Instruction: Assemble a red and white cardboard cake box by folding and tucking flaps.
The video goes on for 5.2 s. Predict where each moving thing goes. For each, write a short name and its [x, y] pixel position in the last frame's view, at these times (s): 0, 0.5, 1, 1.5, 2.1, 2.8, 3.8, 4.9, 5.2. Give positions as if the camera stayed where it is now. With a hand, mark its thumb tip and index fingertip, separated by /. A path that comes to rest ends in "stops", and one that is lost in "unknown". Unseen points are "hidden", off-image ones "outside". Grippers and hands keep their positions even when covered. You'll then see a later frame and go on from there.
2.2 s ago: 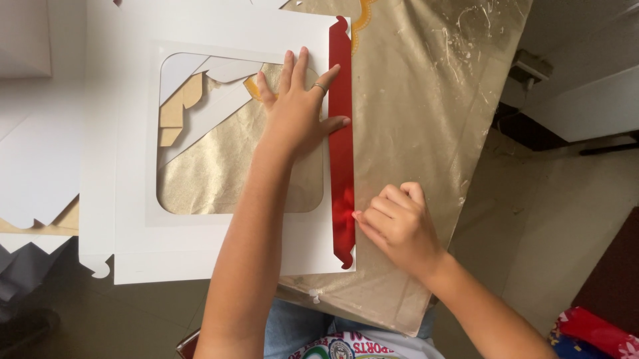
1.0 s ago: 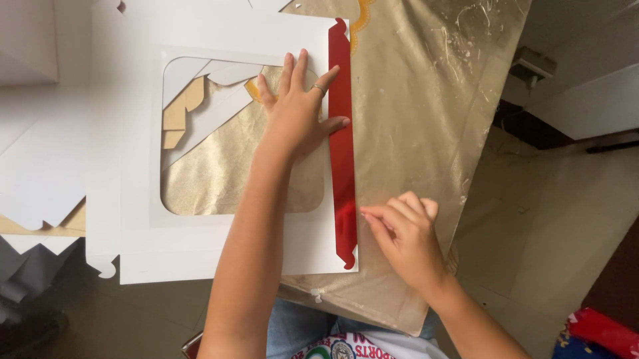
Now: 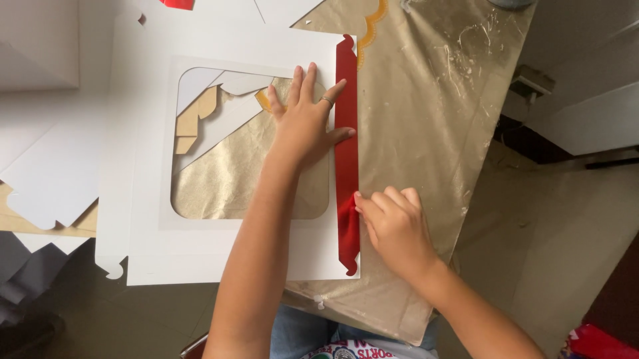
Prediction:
white cardboard cake box lid with window and red flap: [245, 145] [243, 146] [244, 143] [242, 142] [243, 144] [247, 138] [242, 145] [226, 150] [223, 150]
left hand: [352, 136]/[343, 83] [351, 136]/[341, 84] [352, 133]/[341, 83] [353, 129]/[341, 79] [350, 127]/[337, 78] [337, 222]/[347, 186] [349, 248]/[334, 168] [346, 231]/[329, 190] [349, 234]/[327, 172]
right hand: [357, 210]/[356, 198] [349, 239]/[353, 204] [330, 269]/[355, 210] [324, 278]/[355, 221] [324, 288]/[352, 234] [328, 285]/[355, 233] [337, 243]/[355, 202] [328, 186]/[337, 151] [332, 177]/[331, 145]

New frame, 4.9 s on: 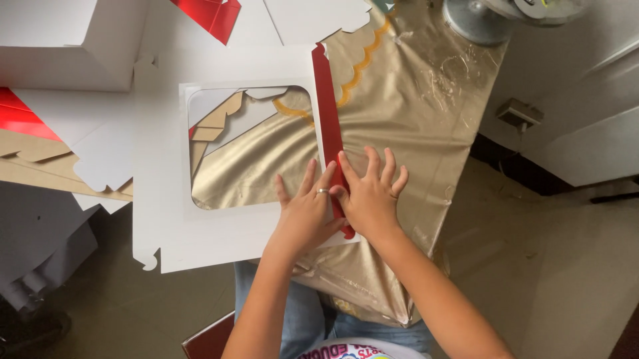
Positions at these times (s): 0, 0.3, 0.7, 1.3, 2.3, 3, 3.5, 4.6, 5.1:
left hand: [344, 223]/[332, 188] [346, 226]/[330, 171] [344, 226]/[329, 172] [344, 223]/[326, 169] [347, 220]/[323, 173] [348, 219]/[326, 178] [348, 216]/[329, 163] [350, 217]/[333, 165] [350, 217]/[333, 167]
right hand: [331, 183]/[340, 155] [334, 177]/[335, 150] [324, 165]/[334, 142] [324, 153]/[331, 126] [318, 130]/[329, 102] [306, 108]/[327, 81] [301, 100]/[324, 74] [299, 96]/[325, 69] [302, 95]/[324, 70]

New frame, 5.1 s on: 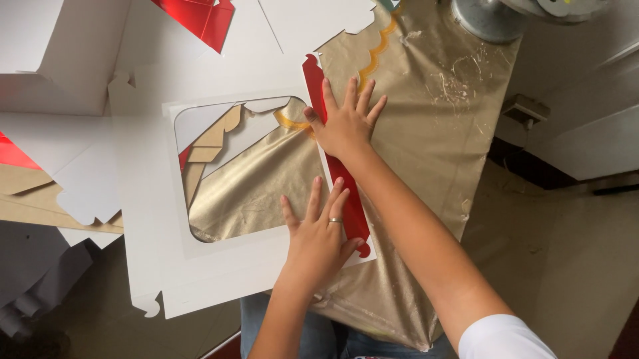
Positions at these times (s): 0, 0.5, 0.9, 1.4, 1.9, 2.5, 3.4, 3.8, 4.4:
left hand: [361, 242]/[342, 189] [359, 242]/[344, 190] [360, 244]/[345, 191] [341, 219]/[316, 174] [338, 221]/[323, 180] [341, 221]/[329, 184] [343, 223]/[326, 185] [341, 223]/[328, 187] [343, 221]/[332, 190]
right hand: [304, 108]/[327, 78] [305, 93]/[323, 69] [311, 89]/[330, 60] [371, 123]/[373, 103] [349, 159]/[357, 127] [361, 159]/[362, 128] [330, 182]/[327, 150] [331, 182]/[326, 151] [334, 173]/[326, 154]

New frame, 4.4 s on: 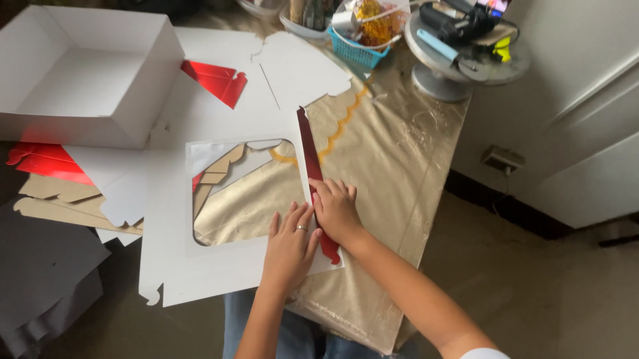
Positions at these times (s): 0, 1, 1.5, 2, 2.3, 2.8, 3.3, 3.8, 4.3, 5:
left hand: [318, 230]/[310, 206] [322, 234]/[313, 208] [323, 237]/[313, 207] [328, 249]/[320, 212] [328, 251]/[320, 209] [325, 256]/[316, 216] [324, 256]/[314, 217] [323, 250]/[317, 219] [322, 248]/[315, 213] [324, 246]/[317, 212]
right hand: [315, 196]/[309, 181] [318, 197]/[312, 183] [318, 196]/[311, 183] [340, 183]/[336, 172] [341, 184]/[340, 177] [334, 248]/[329, 225] [322, 272]/[327, 232] [310, 220]/[319, 193] [301, 179]/[313, 156] [292, 150]/[308, 130]

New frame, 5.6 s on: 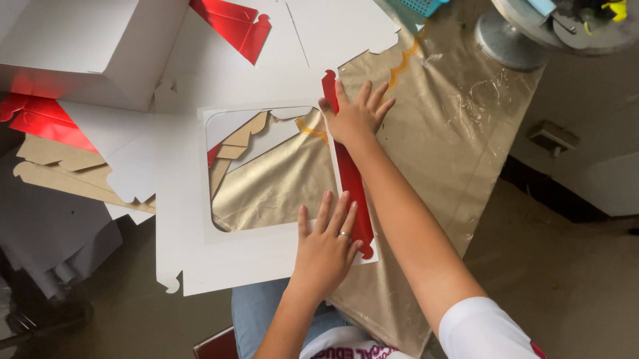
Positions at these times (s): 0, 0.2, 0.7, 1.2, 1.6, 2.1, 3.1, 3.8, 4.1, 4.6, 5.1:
right hand: [320, 100]/[339, 77] [326, 103]/[342, 82] [334, 156]/[349, 129] [360, 259]/[366, 218] [364, 274]/[369, 236] [358, 236]/[364, 202] [327, 136]/[342, 111] [322, 119]/[337, 94] [317, 110]/[336, 85] [316, 104]/[334, 80] [326, 105]/[335, 82]

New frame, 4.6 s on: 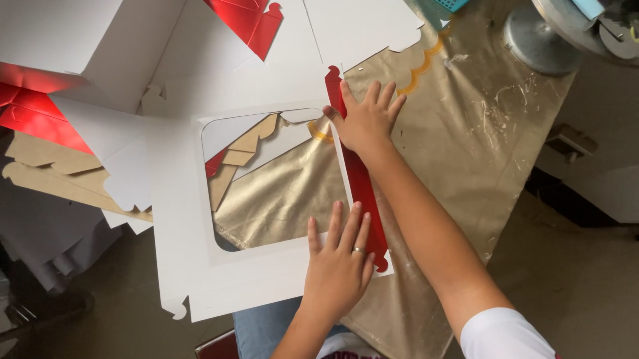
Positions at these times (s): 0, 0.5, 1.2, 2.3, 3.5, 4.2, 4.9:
white cardboard cake box lid with window and red flap: [271, 177] [270, 181] [337, 186] [334, 181] [324, 173] stops
left hand: [370, 256]/[363, 214] [372, 257]/[364, 216] [396, 302]/[407, 256] [383, 284]/[400, 252] [400, 206]/[413, 180] [391, 211]/[411, 179] [392, 211]/[413, 178]
right hand: [323, 108]/[344, 81] [335, 110]/[344, 84] [460, 228]/[457, 221] [412, 232]/[407, 235] [426, 153]/[431, 140] [448, 133]/[451, 134] [443, 145]/[449, 148]

